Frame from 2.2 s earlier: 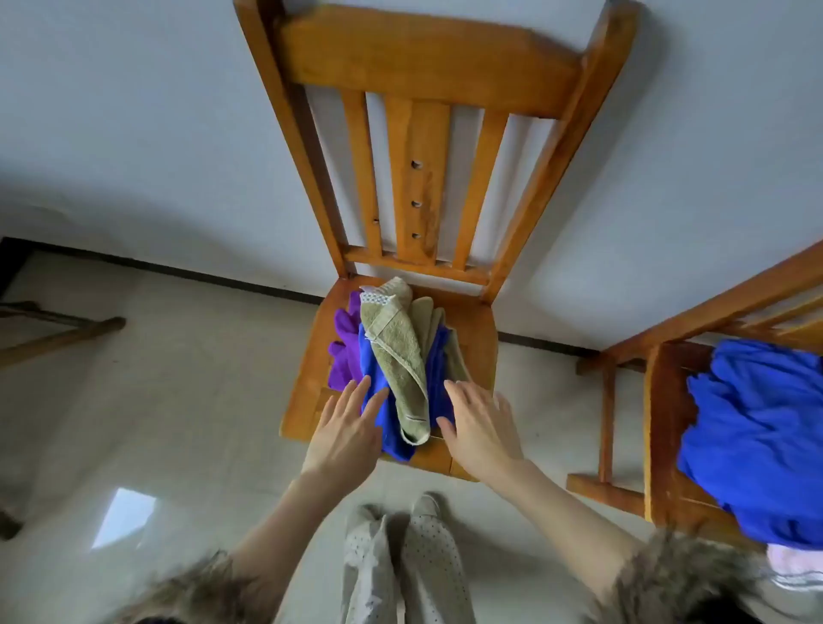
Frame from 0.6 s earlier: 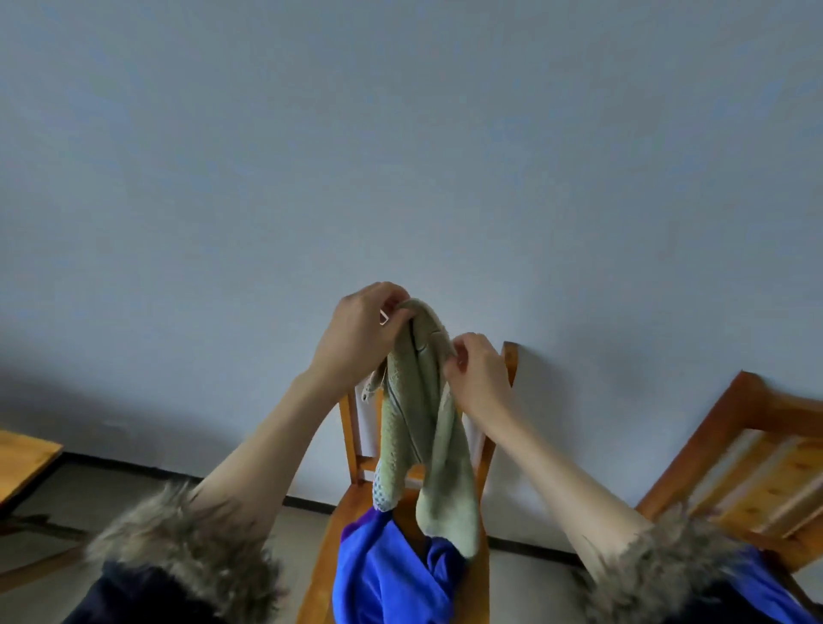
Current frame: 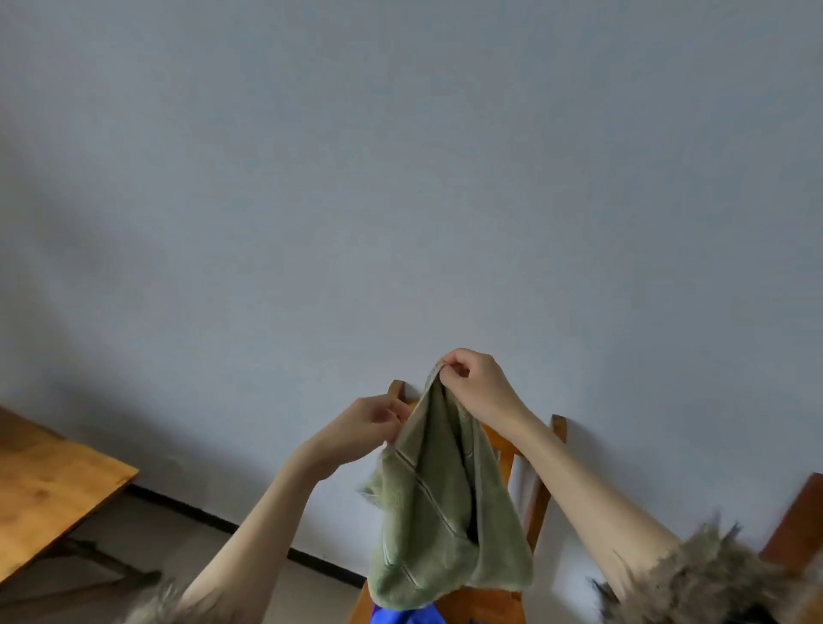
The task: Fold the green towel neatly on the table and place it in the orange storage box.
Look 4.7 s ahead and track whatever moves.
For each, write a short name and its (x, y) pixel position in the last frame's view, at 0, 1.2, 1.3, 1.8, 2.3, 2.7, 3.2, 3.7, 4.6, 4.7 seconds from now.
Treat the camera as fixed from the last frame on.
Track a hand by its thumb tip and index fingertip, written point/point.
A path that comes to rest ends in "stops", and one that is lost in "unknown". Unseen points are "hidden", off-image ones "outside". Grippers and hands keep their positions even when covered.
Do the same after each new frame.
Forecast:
green striped towel: (444, 502) outside outside outside outside outside outside outside outside outside
left hand: (396, 435)/(414, 426) outside outside outside outside outside outside outside outside outside
right hand: (441, 366)/(430, 368) (111, 424)/(111, 433) (41, 431)/(43, 441) outside outside outside outside outside outside outside

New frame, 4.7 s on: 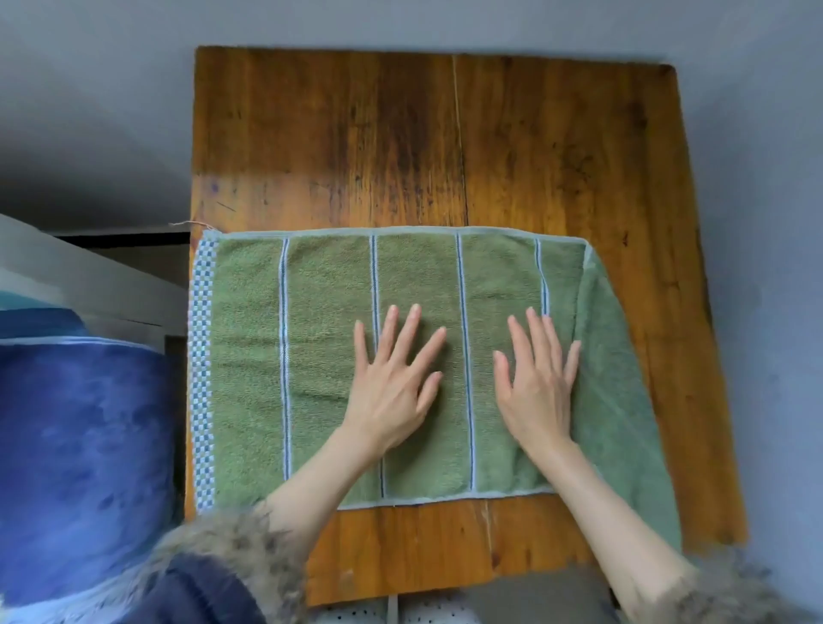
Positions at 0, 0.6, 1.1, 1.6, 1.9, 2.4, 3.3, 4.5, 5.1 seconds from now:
green striped towel: (431, 371) (431, 371) (464, 376) (474, 369) (501, 369) (575, 371) (530, 368) (361, 362) (376, 346)
left hand: (436, 372)/(437, 329) (469, 395)/(469, 352) (461, 386)/(466, 353) (623, 374)/(620, 351) (700, 357)/(697, 337) (796, 229)/(807, 228) (650, 250)/(651, 240) (184, 262)/(184, 230) (307, 374)/(311, 317)
right hand: (500, 351)/(512, 317) (603, 409)/(601, 407) (702, 347)/(703, 334) (692, 383)/(684, 367) (714, 360)/(715, 348) (770, 388)/(767, 400) (740, 388)/(751, 394) (280, 408)/(307, 373) (395, 389)/(433, 314)

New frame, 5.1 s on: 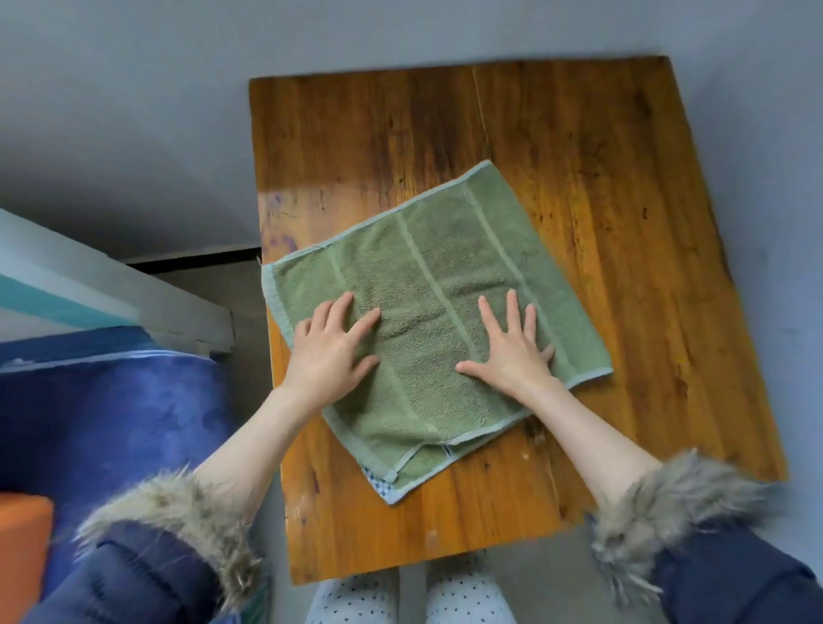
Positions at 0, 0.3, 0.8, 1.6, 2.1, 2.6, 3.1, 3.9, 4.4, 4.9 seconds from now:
green striped towel: (431, 328) (465, 274) (489, 247) (500, 255) (492, 256) (498, 256) (566, 219) (581, 273) (555, 266) (564, 250)
left hand: (377, 356)/(374, 305) (408, 357)/(397, 314) (370, 349)/(366, 318) (384, 312)/(382, 319) (375, 337)/(364, 340) (388, 336)/(380, 338) (324, 137)/(321, 151) (285, 163)/(295, 109) (189, 8)/(199, 12) (246, 137)/(257, 43)
right hand: (454, 364)/(480, 295) (502, 288)/(513, 217) (570, 304)/(584, 289) (600, 312)/(597, 328) (577, 367)/(581, 375) (599, 349)/(596, 361) outside/(809, 206) outside outside outside

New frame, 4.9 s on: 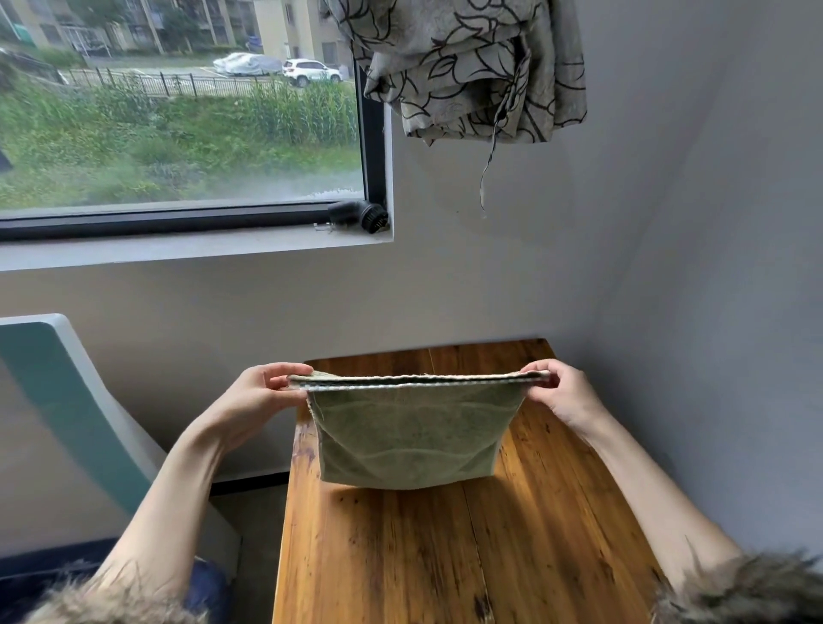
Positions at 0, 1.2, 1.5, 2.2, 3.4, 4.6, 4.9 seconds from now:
green striped towel: (411, 430) (393, 435) (404, 436) (411, 441) (424, 550) (427, 553) (425, 547)
left hand: (307, 396)/(315, 375) (271, 375)/(280, 374) (277, 400)/(285, 396) (285, 388)/(292, 383) (319, 567)/(322, 566) (338, 492)/(337, 492) (378, 530)/(371, 503)
right hand: (524, 389)/(520, 376) (500, 394)/(510, 396) (510, 388)/(521, 389) (521, 373)/(527, 374) (524, 536)/(525, 540) (491, 477)/(490, 479) (454, 512)/(458, 489)

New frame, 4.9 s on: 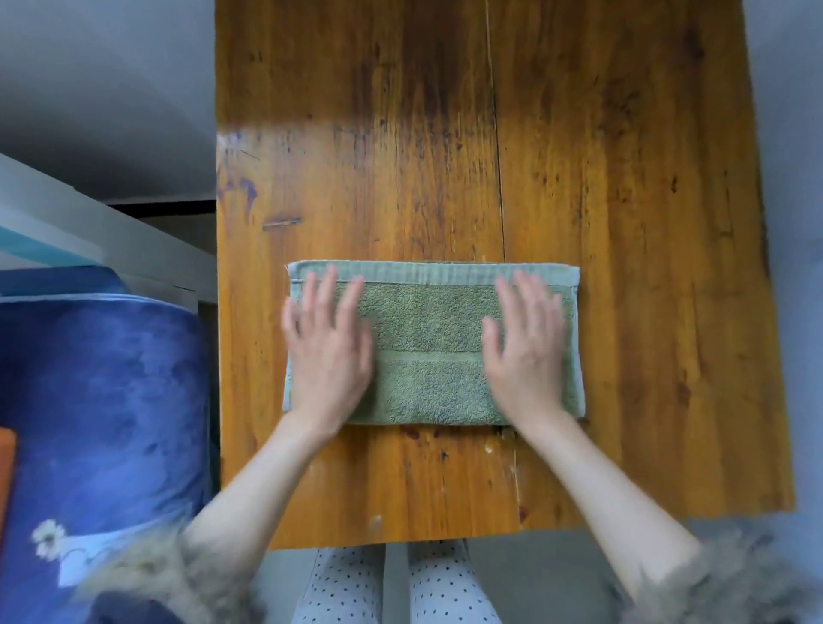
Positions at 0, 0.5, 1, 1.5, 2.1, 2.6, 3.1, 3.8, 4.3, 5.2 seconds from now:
green striped towel: (433, 344) (433, 344) (437, 344) (408, 282) (480, 277) stops
left hand: (363, 323)/(354, 283) (339, 334)/(330, 292) (308, 335)/(279, 337) (278, 244)/(261, 239) (518, 269)/(515, 241) (515, 285)/(520, 267) (499, 310)/(498, 279) (493, 326)/(484, 282) (482, 319)/(480, 280) (435, 269)/(403, 244)
right hand: (490, 315)/(501, 277) (512, 341)/(529, 293) (411, 365)/(429, 310) (383, 296)/(403, 244) (554, 317)/(541, 300) (551, 303)/(536, 298) (542, 249)/(535, 234) (548, 269)/(569, 235) (519, 301)/(525, 255) (537, 273)/(557, 266)

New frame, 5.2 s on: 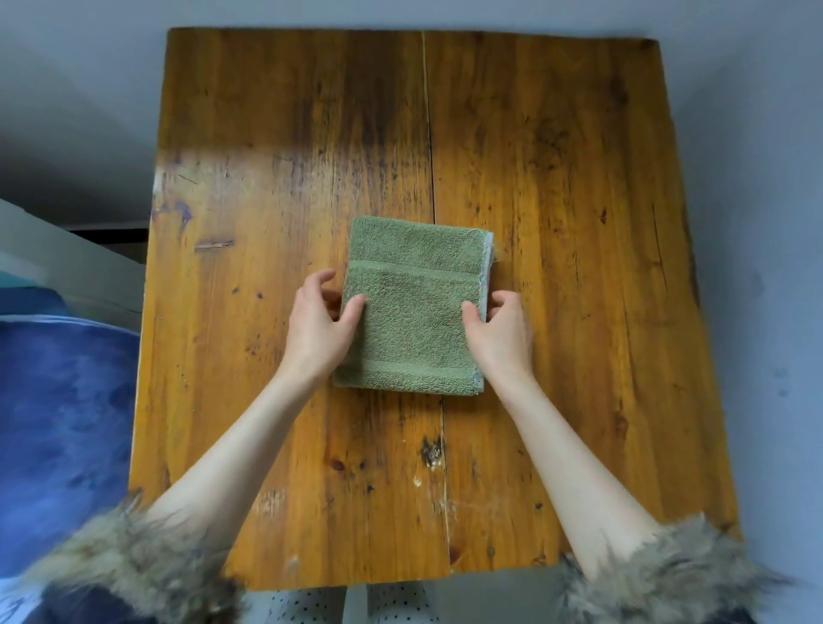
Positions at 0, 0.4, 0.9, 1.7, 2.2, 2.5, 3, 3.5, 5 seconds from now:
green striped towel: (415, 306) (409, 336) (216, 487) outside outside outside outside outside hidden
left hand: (362, 292)/(334, 268) (363, 335)/(352, 305) (153, 522)/(137, 470) outside outside outside outside outside unknown
right hand: (467, 298)/(490, 292) (452, 325)/(458, 321) (259, 457)/(261, 432) outside outside outside outside outside unknown

